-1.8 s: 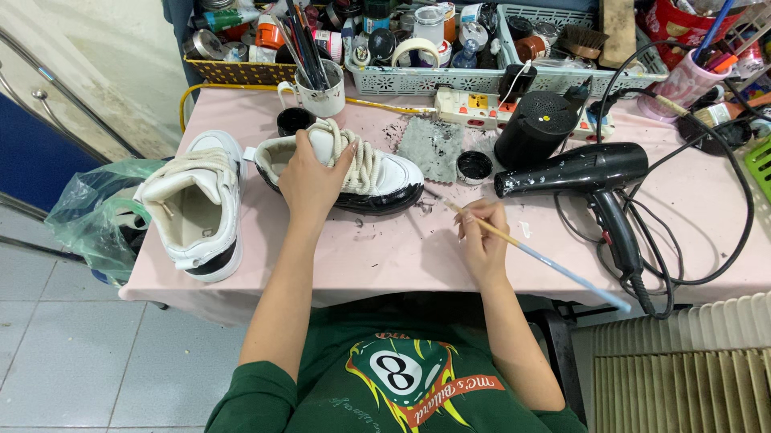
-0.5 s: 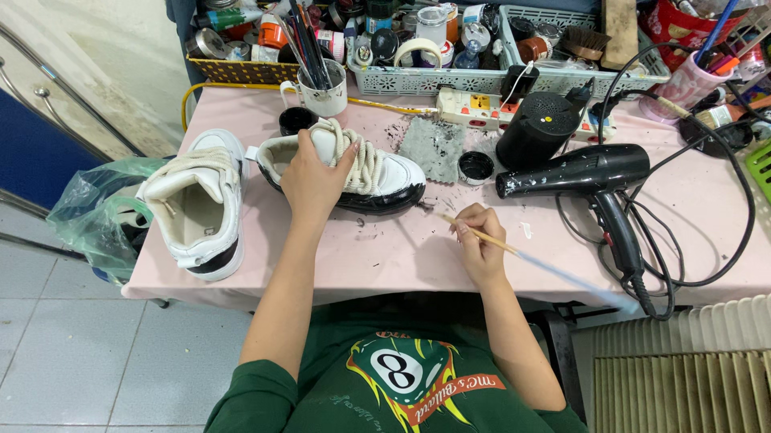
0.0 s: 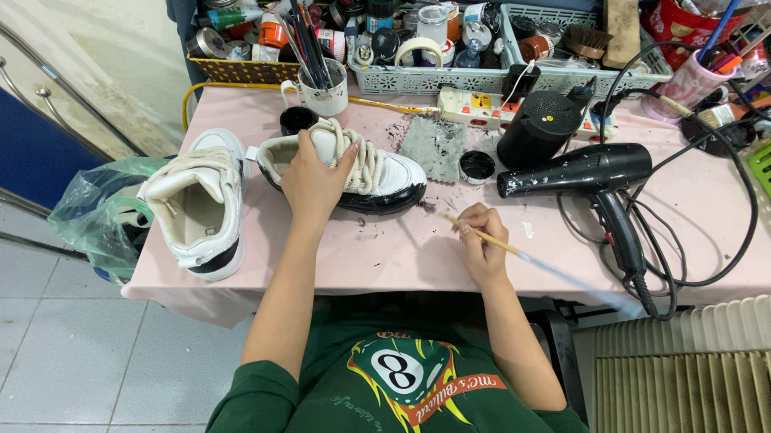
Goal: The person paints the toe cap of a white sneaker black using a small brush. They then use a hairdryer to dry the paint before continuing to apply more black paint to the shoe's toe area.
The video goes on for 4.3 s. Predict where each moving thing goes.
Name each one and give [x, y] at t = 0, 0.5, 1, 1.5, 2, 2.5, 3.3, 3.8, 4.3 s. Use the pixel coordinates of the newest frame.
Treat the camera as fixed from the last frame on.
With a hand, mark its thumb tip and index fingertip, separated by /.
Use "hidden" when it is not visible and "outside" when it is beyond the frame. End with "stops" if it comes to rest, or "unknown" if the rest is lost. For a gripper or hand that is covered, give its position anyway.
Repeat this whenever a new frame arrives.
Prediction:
long paintbrush with blue and wood handle: [526, 257] [526, 257] [526, 259] [525, 261] [523, 261] [524, 259] [542, 218] [529, 239] [529, 240]
right hand: [464, 221]/[469, 224] [462, 219]/[468, 223] [464, 218]/[468, 221] [463, 218]/[468, 220] [460, 218]/[466, 219] [461, 216]/[467, 218] [465, 192]/[473, 195] [458, 202]/[471, 206] [463, 202]/[474, 207]

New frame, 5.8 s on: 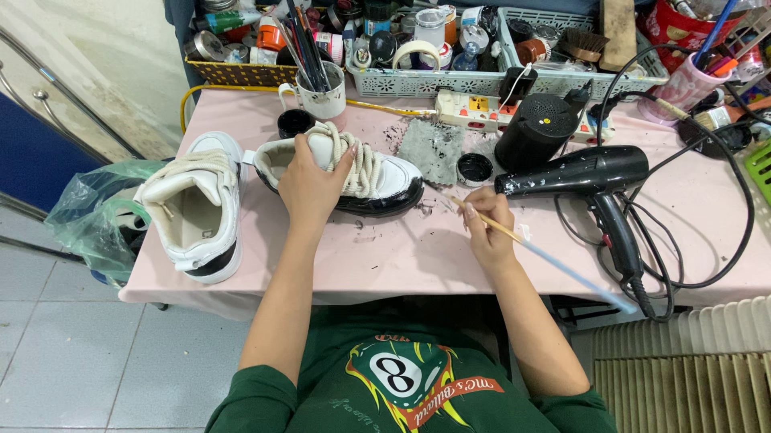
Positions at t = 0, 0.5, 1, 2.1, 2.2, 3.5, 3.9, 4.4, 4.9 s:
long paintbrush with blue and wood handle: [528, 245] [542, 230] [535, 246] [536, 245] [539, 239] [536, 244] [524, 245] [524, 249] [541, 256]
right hand: [466, 206]/[474, 210] [472, 205]/[480, 210] [471, 201]/[478, 211] [467, 212]/[473, 218] [470, 207]/[476, 212] [476, 213]/[481, 214] [476, 213]/[480, 213] [475, 216]/[480, 216] [482, 218]/[485, 220]

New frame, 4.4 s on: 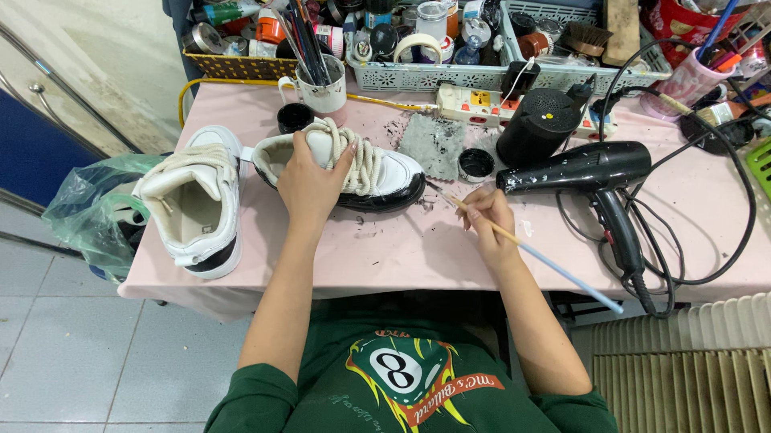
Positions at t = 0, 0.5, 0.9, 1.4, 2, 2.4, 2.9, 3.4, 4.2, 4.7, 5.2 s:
white sneaker with black-painted sole: [343, 173] [343, 178] [342, 188] [339, 198] [360, 186] [338, 188] stops
long paintbrush with blue and wood handle: [524, 245] [541, 252] [627, 188] [575, 187] [582, 200] [584, 212] [598, 228] [567, 266] [574, 259] [563, 267] [557, 266]
left hand: [354, 148]/[313, 135] [356, 153]/[318, 139] [358, 172]/[319, 154] [354, 176]/[323, 165] [373, 174]/[346, 162] [351, 175]/[323, 171] [354, 178]/[324, 176] [357, 180]/[324, 175] [359, 181]/[327, 176] [360, 177]/[328, 170] [360, 175]/[327, 168]
right hand: [476, 212]/[480, 212] [482, 214]/[485, 217] [550, 175]/[553, 176] [501, 183]/[509, 183] [502, 184]/[512, 188] [511, 188]/[520, 196] [517, 202]/[530, 208] [481, 225]/[496, 224] [489, 217]/[503, 221] [487, 221]/[496, 226] [478, 219]/[488, 228]

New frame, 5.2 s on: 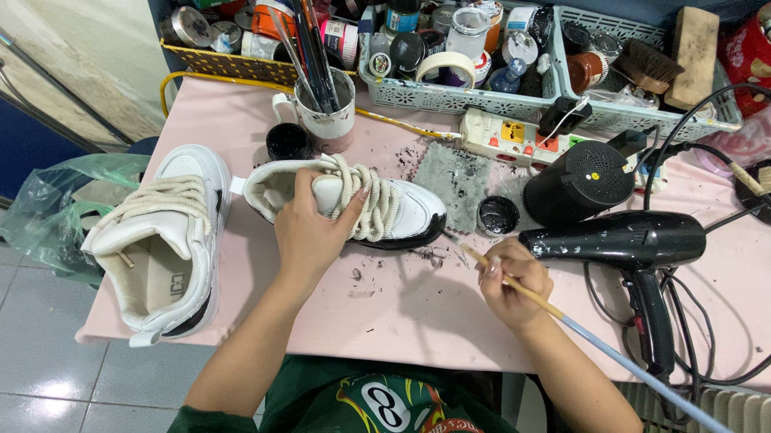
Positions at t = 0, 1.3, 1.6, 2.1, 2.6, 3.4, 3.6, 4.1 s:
long paintbrush with blue and wood handle: [569, 322] [598, 314] [600, 307] [591, 309] [577, 322] [596, 299] [578, 326] [605, 305]
right hand: [488, 254]/[498, 266] [501, 249]/[513, 257] [512, 244]/[520, 252] [498, 250]/[509, 257] [495, 261]/[507, 266] [507, 248]/[515, 255] [493, 258]/[504, 268] [515, 249]/[521, 257]

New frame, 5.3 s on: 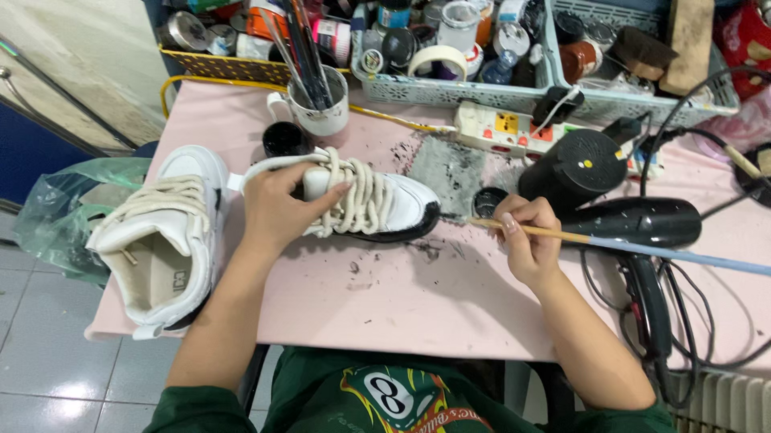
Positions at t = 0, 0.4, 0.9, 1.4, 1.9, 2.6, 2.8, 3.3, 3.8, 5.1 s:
long paintbrush with blue and wood handle: [606, 243] [604, 238] [585, 268] [583, 268] [575, 277] [592, 296] [586, 313] [582, 315] [598, 268] [603, 240]
left hand: [345, 186]/[322, 162] [335, 181]/[316, 159] [333, 186]/[314, 166] [331, 190]/[313, 171] [333, 193]/[315, 176] [336, 194]/[318, 179] [336, 193]/[317, 178] [337, 193]/[318, 179] [335, 196]/[317, 184] [335, 196]/[318, 187]
right hand: [506, 214]/[515, 221] [502, 210]/[512, 217] [480, 231]/[492, 237] [486, 226]/[495, 234] [480, 232]/[490, 237] [482, 249]/[494, 255] [472, 259]/[487, 263] [476, 257]/[488, 261] [498, 227]/[506, 235] [496, 216]/[503, 226]

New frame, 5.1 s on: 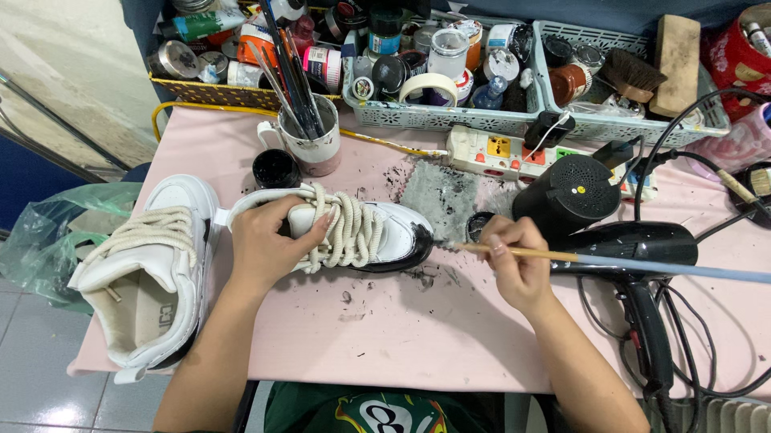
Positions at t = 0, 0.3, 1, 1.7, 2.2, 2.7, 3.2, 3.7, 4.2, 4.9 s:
long paintbrush with blue and wood handle: [600, 261] [582, 265] [581, 264] [600, 262] [533, 308] [540, 332] [595, 240] [596, 258] [588, 281] [595, 258]
right hand: [492, 236]/[499, 246] [490, 237]/[495, 241] [489, 233]/[498, 241] [506, 236]/[511, 244] [467, 250]/[485, 266] [472, 276]/[487, 282] [513, 223]/[515, 225] [490, 233]/[496, 242] [484, 243]/[491, 250] [503, 231]/[506, 241]

